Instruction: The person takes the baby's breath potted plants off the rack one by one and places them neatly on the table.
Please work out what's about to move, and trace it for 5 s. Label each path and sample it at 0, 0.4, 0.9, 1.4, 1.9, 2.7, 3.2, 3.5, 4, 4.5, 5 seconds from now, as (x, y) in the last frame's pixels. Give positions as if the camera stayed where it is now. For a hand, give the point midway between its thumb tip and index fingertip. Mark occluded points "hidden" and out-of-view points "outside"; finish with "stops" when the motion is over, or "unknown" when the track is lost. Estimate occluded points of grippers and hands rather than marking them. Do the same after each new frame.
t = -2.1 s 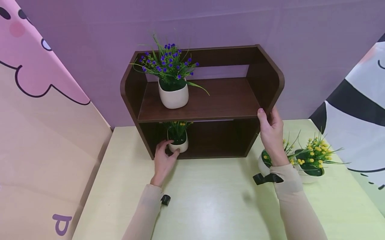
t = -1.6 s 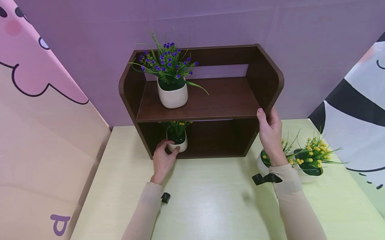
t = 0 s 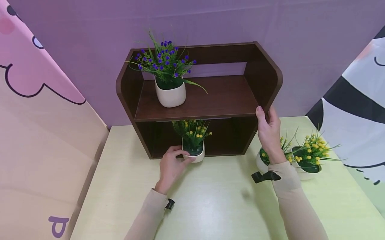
yellow flowers in white pot: (193, 143) (205, 148) (218, 156) (227, 160) stops
left hand: (199, 156) (209, 163) (221, 171) (231, 175) (235, 176) (232, 174) (218, 160) (210, 152) (200, 141) (174, 118) (171, 109)

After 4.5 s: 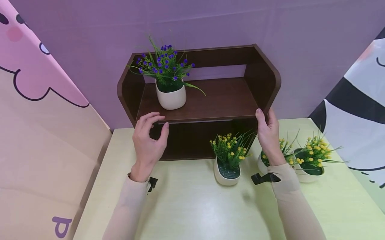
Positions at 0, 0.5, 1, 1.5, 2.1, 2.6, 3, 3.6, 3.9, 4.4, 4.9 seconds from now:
purple flowers in white pot: (170, 81) (170, 81) (170, 81) (170, 81) (170, 81) (168, 82) (167, 83) (167, 90) (167, 96) (174, 112) (176, 127)
left hand: (174, 121) (171, 111) (171, 102) (174, 95) (177, 96) (175, 98) (174, 102) (172, 113) (172, 118) (177, 133) (179, 147)

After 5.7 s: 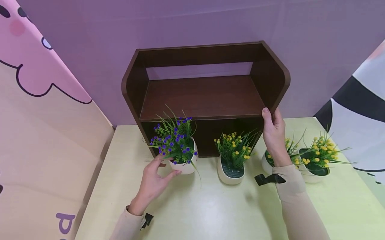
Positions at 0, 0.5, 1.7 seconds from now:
purple flowers in white pot: (179, 148) (179, 156) (183, 164)
left hand: (185, 163) (185, 167) (188, 178)

